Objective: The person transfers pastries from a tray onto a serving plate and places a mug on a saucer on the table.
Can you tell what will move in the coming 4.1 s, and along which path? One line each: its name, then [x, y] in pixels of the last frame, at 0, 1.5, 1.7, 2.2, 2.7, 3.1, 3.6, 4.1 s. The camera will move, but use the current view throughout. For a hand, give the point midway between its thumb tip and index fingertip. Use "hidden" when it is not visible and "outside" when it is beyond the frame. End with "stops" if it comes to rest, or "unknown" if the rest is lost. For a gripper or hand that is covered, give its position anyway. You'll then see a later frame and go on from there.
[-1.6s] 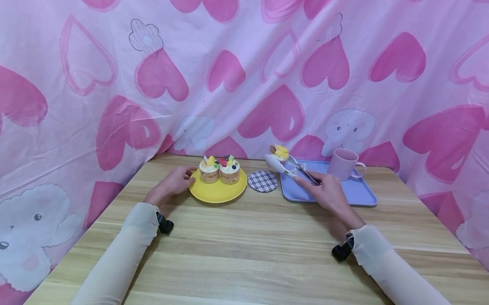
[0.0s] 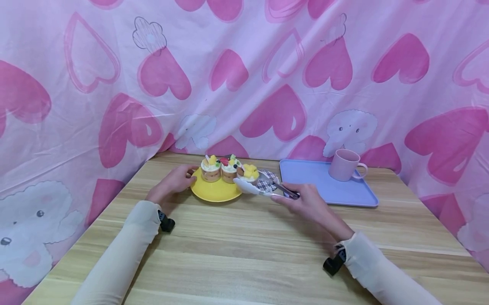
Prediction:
cupcake with yellow fruit topping and brown cookie: [249, 176] [223, 183] stops
metal tongs with white tips: [268, 188] [241, 197] [241, 198] [242, 199] [243, 197] [243, 196] [245, 197] [253, 197]
right hand: [277, 192] [248, 204] [250, 204] [249, 209] [249, 201] [249, 200] [251, 202] [263, 202]

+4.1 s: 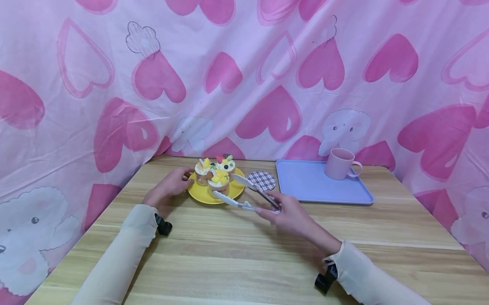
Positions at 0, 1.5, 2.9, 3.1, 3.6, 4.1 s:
metal tongs with white tips: [249, 197] [316, 182] [345, 201] [348, 203] [349, 204] [341, 201]
left hand: [193, 176] [193, 176] [194, 176] [193, 176] [190, 172] [196, 156]
right hand: [260, 202] [325, 195] [353, 214] [354, 217] [356, 214] [363, 188]

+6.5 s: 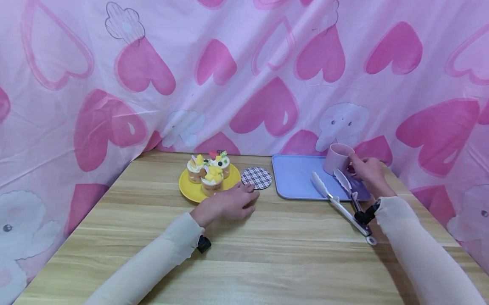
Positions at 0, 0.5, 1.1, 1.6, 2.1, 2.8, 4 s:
pink mug: [338, 159] [333, 151] [298, 151] [276, 158] [265, 161] [260, 164] [258, 166]
right hand: [355, 159] [348, 148] [314, 148] [290, 155] [280, 159] [273, 160] [272, 160]

